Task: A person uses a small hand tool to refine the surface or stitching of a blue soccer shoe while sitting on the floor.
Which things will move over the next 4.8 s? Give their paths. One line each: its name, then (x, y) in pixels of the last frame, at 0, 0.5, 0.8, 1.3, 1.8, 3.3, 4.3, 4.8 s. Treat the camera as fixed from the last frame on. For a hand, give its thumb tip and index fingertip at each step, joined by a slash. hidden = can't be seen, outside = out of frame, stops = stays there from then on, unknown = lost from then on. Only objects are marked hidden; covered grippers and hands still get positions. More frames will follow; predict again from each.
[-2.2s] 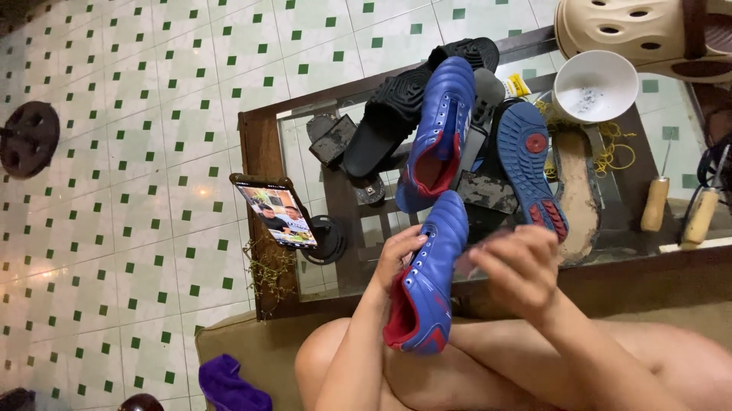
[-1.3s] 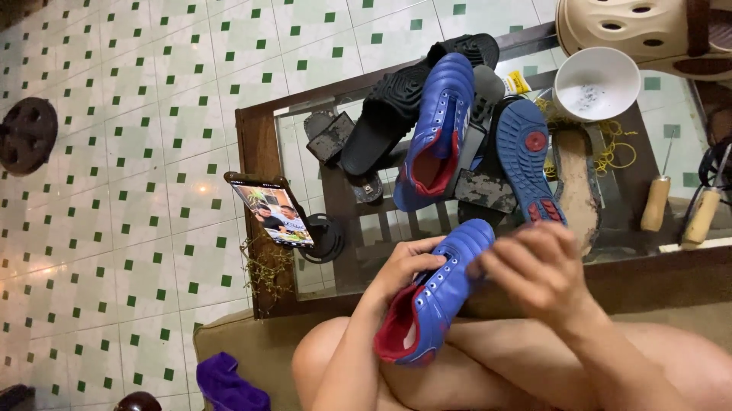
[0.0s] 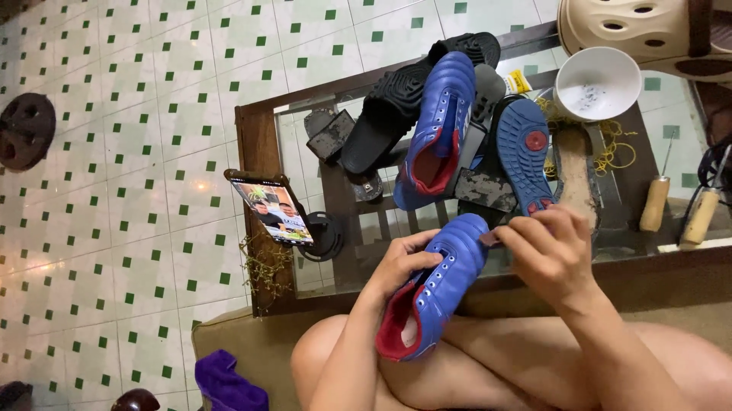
blue soccer shoe with red lining: (435, 287) (439, 271) (457, 266) (448, 268) (450, 258) (454, 234) stops
small piece of reddish-brown sandpaper: (489, 237) (469, 271) (494, 256) (488, 265) (468, 278) (455, 283) (480, 252) (469, 282)
left hand: (439, 258)/(446, 231) (423, 239)/(430, 221) (431, 281)/(435, 232) (429, 285)/(437, 236) (444, 289)/(448, 224) (465, 302)/(433, 211) (466, 300)/(434, 215) (465, 295)/(435, 215)
right hand: (502, 232)/(498, 234) (467, 278)/(469, 283) (491, 261)/(494, 262) (485, 264)/(481, 264) (491, 274)/(479, 266) (470, 273)/(461, 272) (488, 248)/(483, 247) (477, 272)/(469, 268)

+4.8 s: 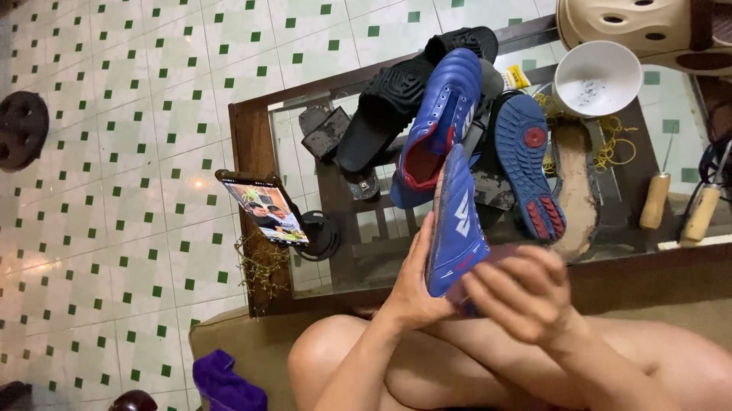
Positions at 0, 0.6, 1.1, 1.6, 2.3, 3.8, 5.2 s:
small piece of reddish-brown sandpaper: (467, 283) (479, 244) (481, 253) (476, 266) (487, 261) (487, 259) (477, 265)
left hand: (463, 296)/(432, 214) (461, 301)/(428, 212) (461, 300)/(428, 214) (464, 304)/(430, 213) (461, 306)/(432, 214) (451, 302)/(420, 209) (448, 306)/(427, 213)
right hand: (474, 273)/(467, 269) (496, 248)/(486, 241) (495, 250)/(487, 248) (482, 265)/(475, 266) (491, 261)/(486, 260) (493, 266)/(483, 260) (480, 265)/(476, 261)

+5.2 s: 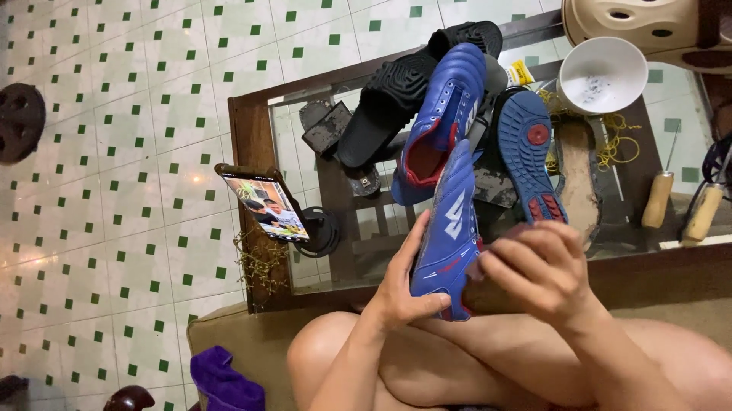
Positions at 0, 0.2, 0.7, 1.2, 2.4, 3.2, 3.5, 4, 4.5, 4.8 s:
small piece of reddish-brown sandpaper: (479, 265) (486, 259) (480, 261) (488, 260) (485, 246) (486, 251) (485, 245) (485, 263) (477, 266) (473, 272)
right hand: (483, 264)/(478, 261) (470, 283)/(471, 282) (482, 266)/(480, 260) (485, 267)/(482, 263) (502, 251)/(491, 244) (504, 257)/(490, 249) (503, 251)/(490, 244) (489, 269)/(481, 265) (482, 261)/(475, 260) (473, 280)/(468, 275)

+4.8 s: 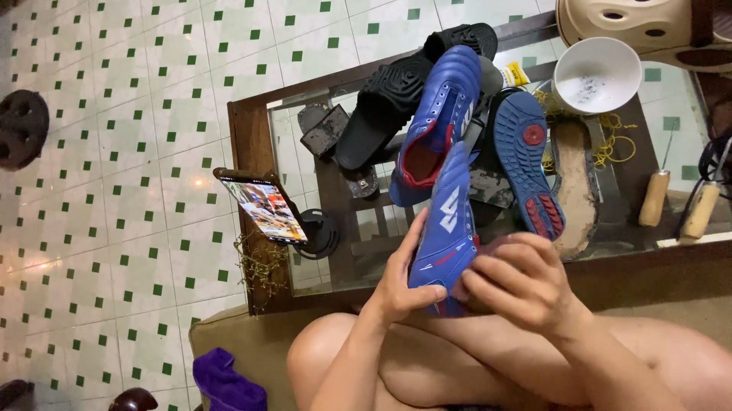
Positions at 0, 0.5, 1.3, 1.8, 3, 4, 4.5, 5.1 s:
blue soccer shoe with red lining: (445, 232) (443, 232) (446, 231) (446, 230) (444, 231) (424, 227) (433, 257) (460, 274)
small piece of reddish-brown sandpaper: (471, 272) (478, 251) (480, 262) (477, 261) (472, 262) (537, 270) (539, 308) (526, 355)
left hand: (446, 295)/(425, 207) (449, 296)/(427, 208) (453, 294)/(428, 208) (453, 295)/(428, 207) (451, 299)/(426, 207) (417, 292)/(431, 237) (430, 305)/(445, 251) (442, 311)/(473, 250)
right hand: (471, 279)/(466, 275) (489, 264)/(480, 251) (486, 274)/(478, 262) (476, 273)/(469, 268) (484, 266)/(477, 256) (553, 274)/(543, 265) (568, 313)/(554, 308) (567, 333)/(546, 339)

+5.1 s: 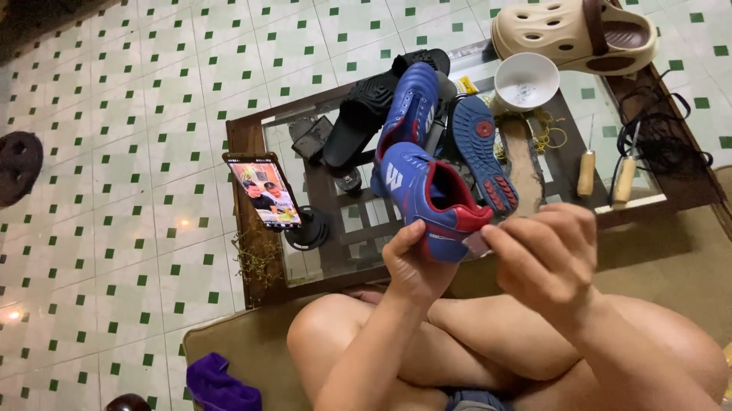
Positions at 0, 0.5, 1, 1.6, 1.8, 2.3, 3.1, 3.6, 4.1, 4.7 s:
blue soccer shoe with red lining: (430, 202) (433, 205) (452, 207) (457, 197) (455, 197) (448, 199) (440, 225) (440, 229) stops
small piece of reddish-brown sandpaper: (478, 242) (497, 225) (489, 236) (489, 187) (486, 186) (477, 195) (468, 201) (468, 199) (460, 213) (480, 193)
left hand: (417, 226)/(440, 188) (406, 239)/(448, 199) (408, 239)/(459, 217) (408, 237)/(433, 197) (404, 233)/(431, 195) (410, 231)/(422, 191) (400, 225)/(431, 207) (406, 223)/(427, 211) (408, 223)/(422, 213) (405, 225)/(435, 213)
right hand: (505, 222)/(489, 225) (489, 227)/(494, 223) (478, 247)/(478, 246) (486, 198)/(471, 194) (485, 196)/(469, 196) (473, 199)/(464, 198) (451, 213)/(446, 215) (445, 221)/(446, 225) (445, 232)/(442, 235) (449, 218)/(452, 212)

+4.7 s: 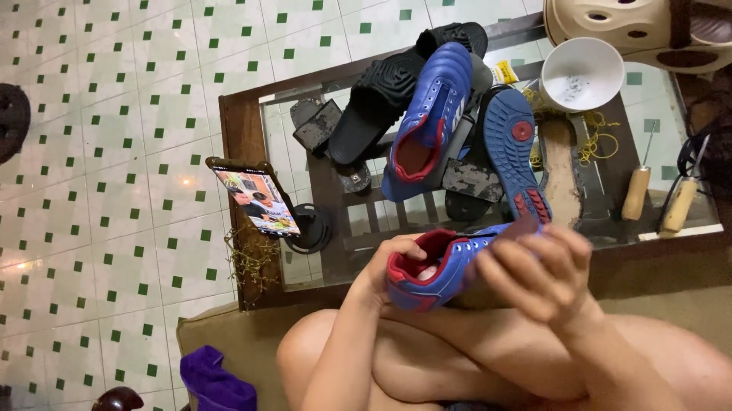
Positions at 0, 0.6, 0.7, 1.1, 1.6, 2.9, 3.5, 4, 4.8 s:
blue soccer shoe with red lining: (455, 265) (456, 268) (457, 270) (461, 259) (458, 238) (452, 239) stops
small piece of reddish-brown sandpaper: (510, 236) (497, 237) (518, 224) (495, 249) (488, 253) (494, 236) (523, 215) (504, 236) (505, 231)
left hand: (415, 255)/(450, 239) (427, 260)/(453, 241) (429, 259)/(455, 242) (424, 254)/(451, 234) (402, 253)/(439, 219) (402, 258)/(433, 218) stops
right hand: (469, 261)/(474, 256) (467, 260)/(465, 263) (479, 246)/(477, 253) (484, 250)/(480, 257) (467, 247)/(480, 246) (483, 229)/(495, 226) (515, 208)/(524, 210) (497, 234)/(495, 235) (486, 235)/(497, 229)

